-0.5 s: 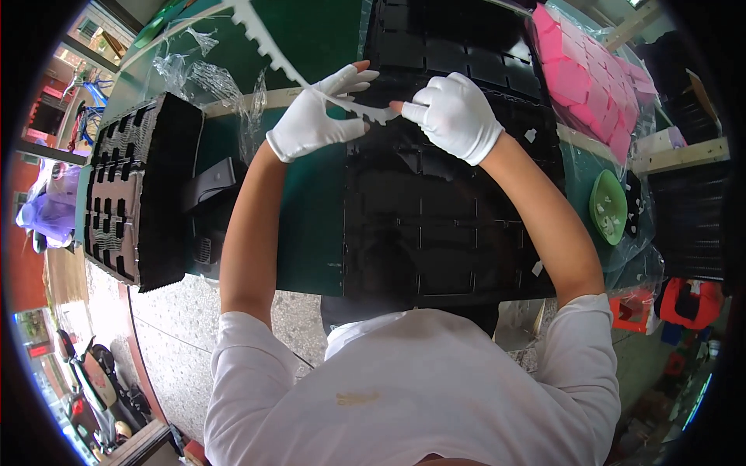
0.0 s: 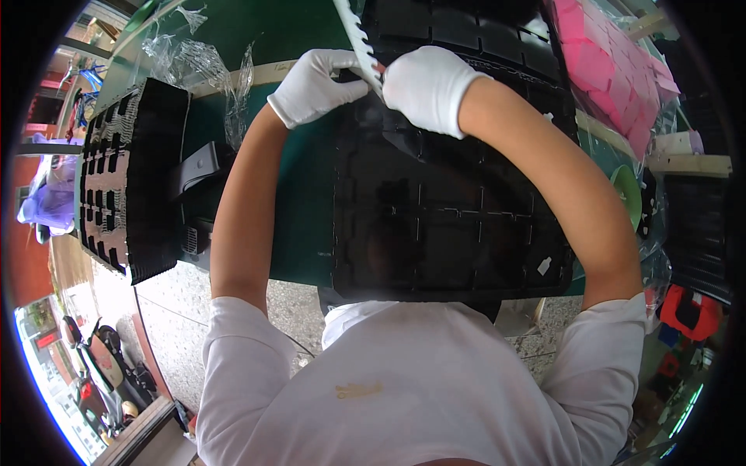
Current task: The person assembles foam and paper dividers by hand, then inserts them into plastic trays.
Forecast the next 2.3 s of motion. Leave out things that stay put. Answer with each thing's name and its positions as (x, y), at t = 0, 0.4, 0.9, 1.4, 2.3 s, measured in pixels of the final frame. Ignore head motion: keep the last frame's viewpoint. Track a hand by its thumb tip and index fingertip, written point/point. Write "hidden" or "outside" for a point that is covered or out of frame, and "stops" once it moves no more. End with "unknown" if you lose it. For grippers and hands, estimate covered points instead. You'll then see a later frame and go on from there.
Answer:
white notched strip of adhesive tabs: (359, 44) (374, 20) (420, 124) (351, 141) (233, 177)
small white adhesive tab: hidden hidden hidden (383, 228) (396, 253)
left hand: (368, 89)/(380, 75) (389, 40)/(392, 29) (412, 176)/(422, 159) (361, 189)/(371, 174) (234, 199)/(219, 181)
right hand: (414, 97)/(407, 99) (446, 90)/(446, 73) (456, 215)/(486, 217) (381, 224)/(402, 215) (404, 248)/(411, 216)

